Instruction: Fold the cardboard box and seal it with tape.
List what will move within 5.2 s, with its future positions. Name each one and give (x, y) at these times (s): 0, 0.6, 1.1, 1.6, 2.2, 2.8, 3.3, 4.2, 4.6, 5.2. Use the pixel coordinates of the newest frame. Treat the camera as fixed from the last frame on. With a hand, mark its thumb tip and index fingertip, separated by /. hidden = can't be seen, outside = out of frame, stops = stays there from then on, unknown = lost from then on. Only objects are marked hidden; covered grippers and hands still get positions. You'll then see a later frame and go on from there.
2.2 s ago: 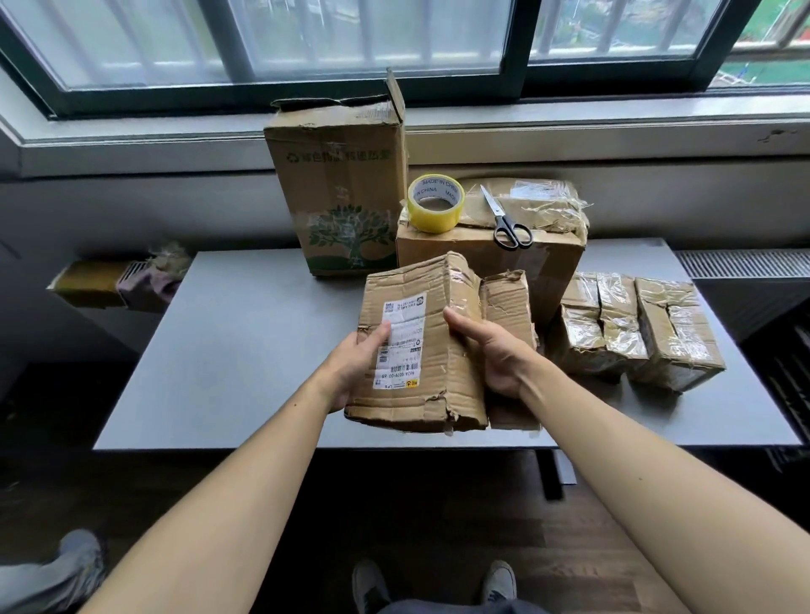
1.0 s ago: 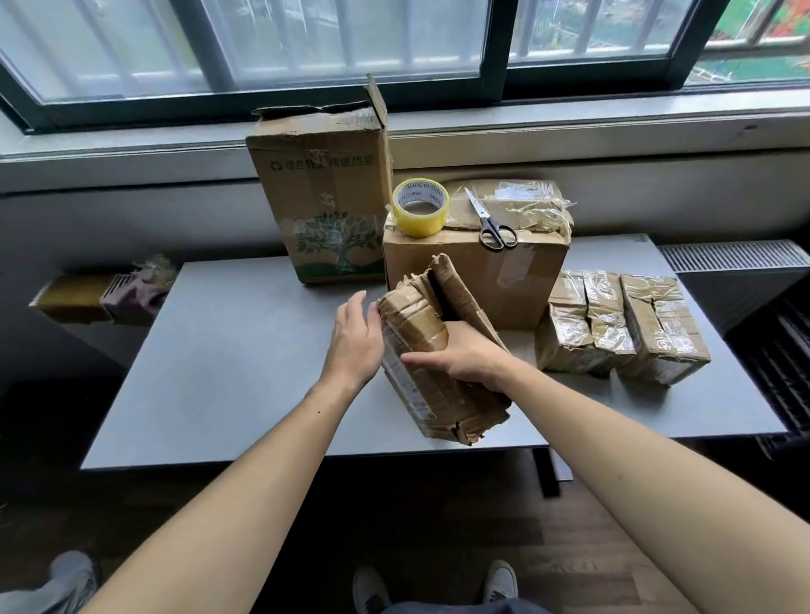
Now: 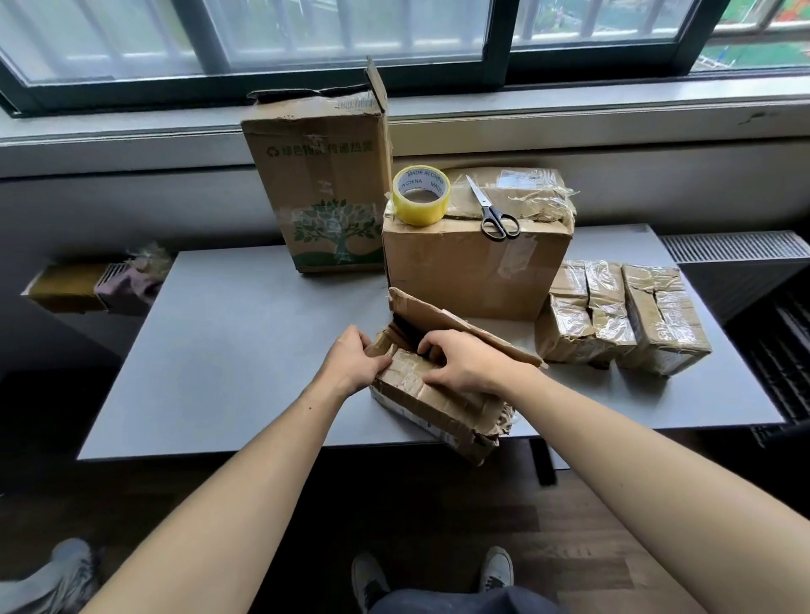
small cardboard box with white shipping label: (449, 380) (449, 377) (425, 370) (420, 383) (410, 383) (404, 392) (404, 393) (404, 396) (410, 382) (422, 383)
left hand: (390, 354)/(369, 348) (460, 373)/(449, 352) (464, 372)/(451, 352) (466, 375)/(451, 362) (447, 385)/(409, 362) (398, 390)/(375, 375) (378, 397)/(375, 325) (374, 382)/(385, 337) (354, 383)/(356, 321) (372, 386)/(369, 326)
right hand: (421, 375)/(419, 353) (487, 349)/(484, 340) (473, 322)/(470, 329) (513, 358)/(488, 345) (474, 355)/(475, 349) (452, 357)/(428, 346) (440, 358)/(424, 350) (435, 417)/(417, 343) (451, 389)/(425, 332) (477, 384)/(463, 328)

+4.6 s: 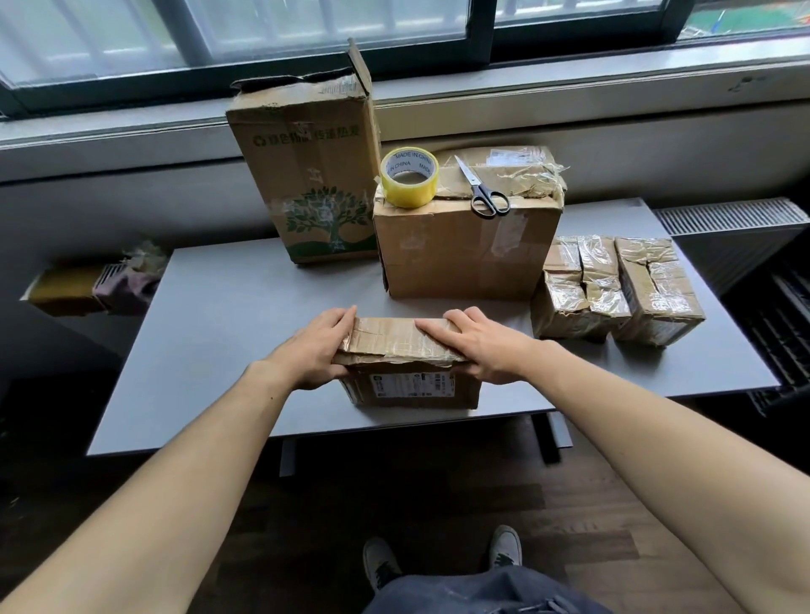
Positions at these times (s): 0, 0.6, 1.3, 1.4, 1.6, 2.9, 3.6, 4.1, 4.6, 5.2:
small cardboard box with white shipping label: (408, 362) (418, 363) (420, 362) (418, 360) (417, 362) (419, 370) (417, 370) (414, 352) (413, 341) (415, 340)
left hand: (353, 367)/(351, 305) (371, 368)/(365, 310) (363, 348)/(362, 311) (361, 346)/(356, 312) (357, 345)/(357, 315) (375, 366)/(381, 325) (419, 378)/(422, 310) (413, 349)/(407, 293) (418, 344)/(413, 283) (404, 246)/(393, 231)
right hand: (449, 367)/(420, 313) (474, 362)/(458, 307) (461, 355)/(449, 301) (453, 344)/(448, 301) (461, 332)/(441, 307) (449, 345)/(444, 314) (460, 365)/(441, 312) (477, 344)/(466, 290) (477, 303)/(483, 292) (413, 191)/(415, 178)

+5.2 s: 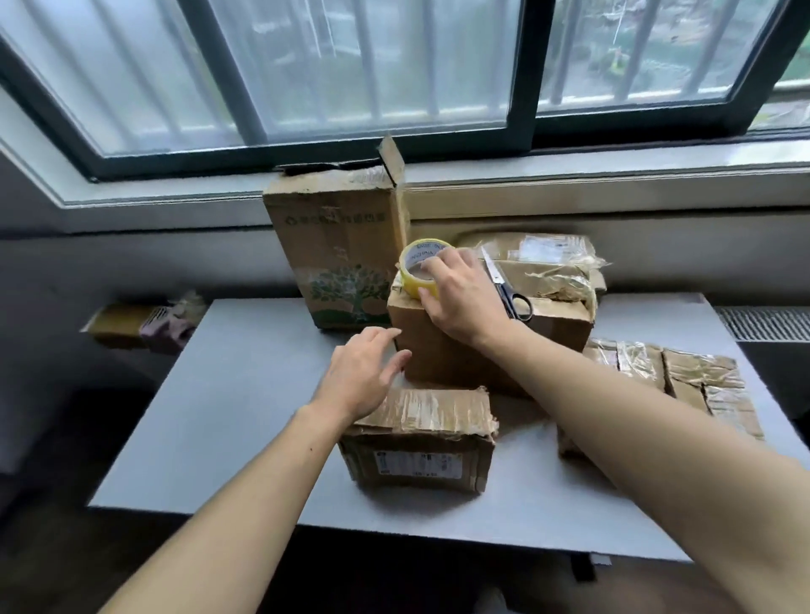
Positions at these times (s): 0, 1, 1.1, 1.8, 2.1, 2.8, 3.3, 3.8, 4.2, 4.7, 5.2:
yellow roll of packing tape: (425, 267) (324, 339) (309, 362) (270, 420) (274, 408) (278, 397) (274, 411) (276, 395) (275, 403) (276, 408) (274, 418)
left hand: (407, 348)/(400, 327) (295, 332)/(303, 314) (277, 355)/(289, 337) (228, 399)/(256, 408) (242, 422)/(264, 393) (244, 406)/(263, 388) (231, 401)/(258, 394) (230, 434)/(263, 398) (205, 416)/(220, 394) (211, 400)/(214, 411) (214, 404)/(214, 410)
right hand: (424, 290)/(430, 274) (312, 372)/(305, 349) (280, 392)/(288, 360) (231, 451)/(234, 433) (252, 406)/(217, 421) (252, 399)/(235, 403) (250, 411)/(228, 419) (254, 400)/(227, 402) (257, 394)/(239, 387) (225, 447)/(225, 423) (220, 434)/(239, 422)

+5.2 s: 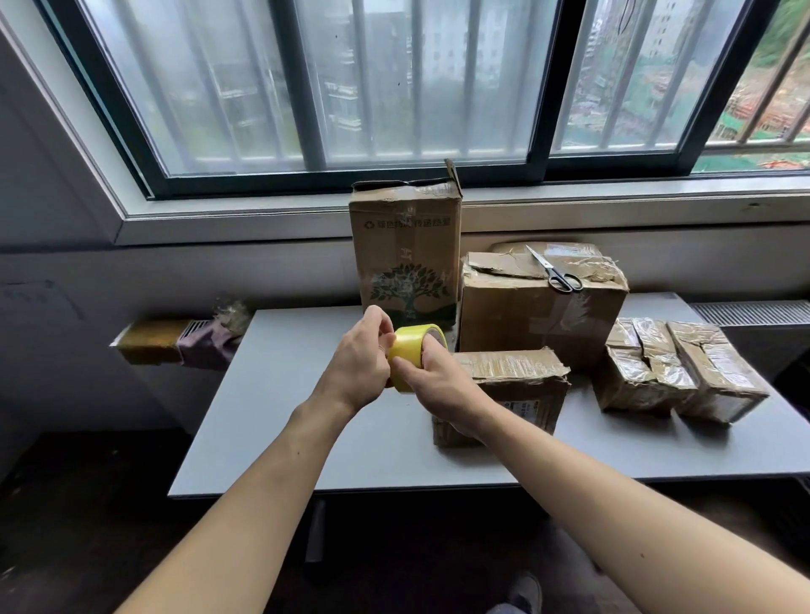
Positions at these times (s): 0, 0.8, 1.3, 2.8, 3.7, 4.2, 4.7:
yellow roll of packing tape: (416, 356) (415, 350) (475, 382) (483, 345) (495, 352) stops
left hand: (388, 333)/(391, 336) (368, 313)/(374, 321) (400, 301)/(405, 307) (419, 394)/(420, 405) (441, 339)/(442, 385) (452, 363)/(438, 359) (484, 398)/(470, 369)
right hand: (395, 356)/(400, 352) (395, 361)/(407, 368) (437, 337)/(479, 383) (455, 324)/(475, 338) (470, 327)/(488, 348) (482, 320)/(501, 346) (489, 312)/(495, 346)

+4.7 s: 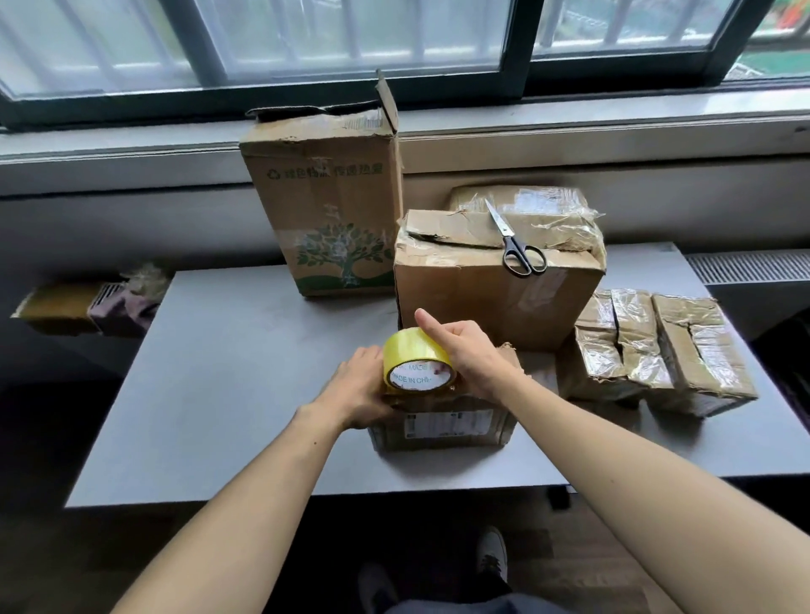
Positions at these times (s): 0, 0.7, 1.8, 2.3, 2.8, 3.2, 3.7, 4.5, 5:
small cardboard box with white shipping label: (443, 405) (418, 401) (421, 396) (424, 398) (427, 398) (432, 397) (417, 387) (396, 379) (371, 395)
yellow roll of packing tape: (419, 361) (468, 363) (523, 371) (527, 335) (524, 378) (524, 381) (523, 374) (391, 316) (343, 345)
left hand: (412, 411)/(400, 370) (406, 414)/(393, 340) (436, 402)/(425, 347) (442, 402)/(430, 349) (436, 409)/(424, 355) (471, 409)/(455, 337) (495, 389)/(497, 336) (398, 376)/(388, 303) (365, 384)/(348, 325)
right hand: (409, 317)/(425, 351) (437, 319)/(476, 349) (505, 329)/(533, 365) (502, 292)/(535, 320) (506, 340)/(527, 370) (506, 341)/(518, 370) (511, 335)/(533, 372) (364, 254)/(404, 287) (317, 283)/(362, 318)

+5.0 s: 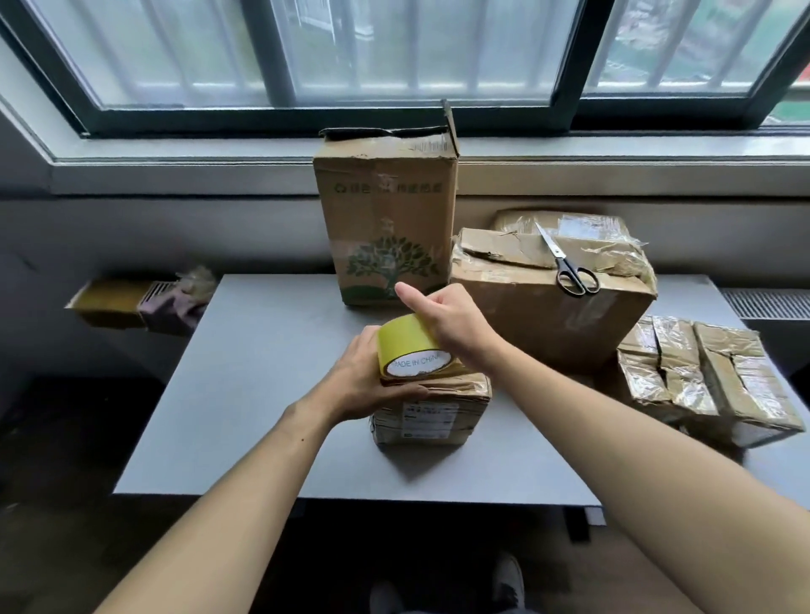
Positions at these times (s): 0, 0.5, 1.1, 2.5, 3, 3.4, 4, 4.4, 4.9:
small cardboard box with white shipping label: (430, 399) (432, 386) (441, 390) (426, 388) (493, 383) (438, 389) (446, 396) (443, 404) (445, 404)
yellow roll of packing tape: (415, 347) (483, 343) (491, 341) (521, 371) (525, 345) (440, 352) (398, 388) (473, 386) (474, 388)
left hand: (429, 387)/(408, 331) (435, 379)/(410, 318) (449, 311)/(422, 337) (488, 323)/(471, 348) (481, 295)/(475, 325) (414, 315)/(397, 332) (392, 386)/(380, 394) (399, 365)/(384, 378) (437, 346)/(436, 359)
right hand: (394, 287)/(435, 323) (451, 291)/(494, 317) (466, 291)/(493, 325) (515, 331)/(549, 358) (515, 286)/(543, 322) (441, 299)/(466, 338) (388, 341)/(419, 369) (437, 344)/(467, 376) (446, 343)/(479, 372)

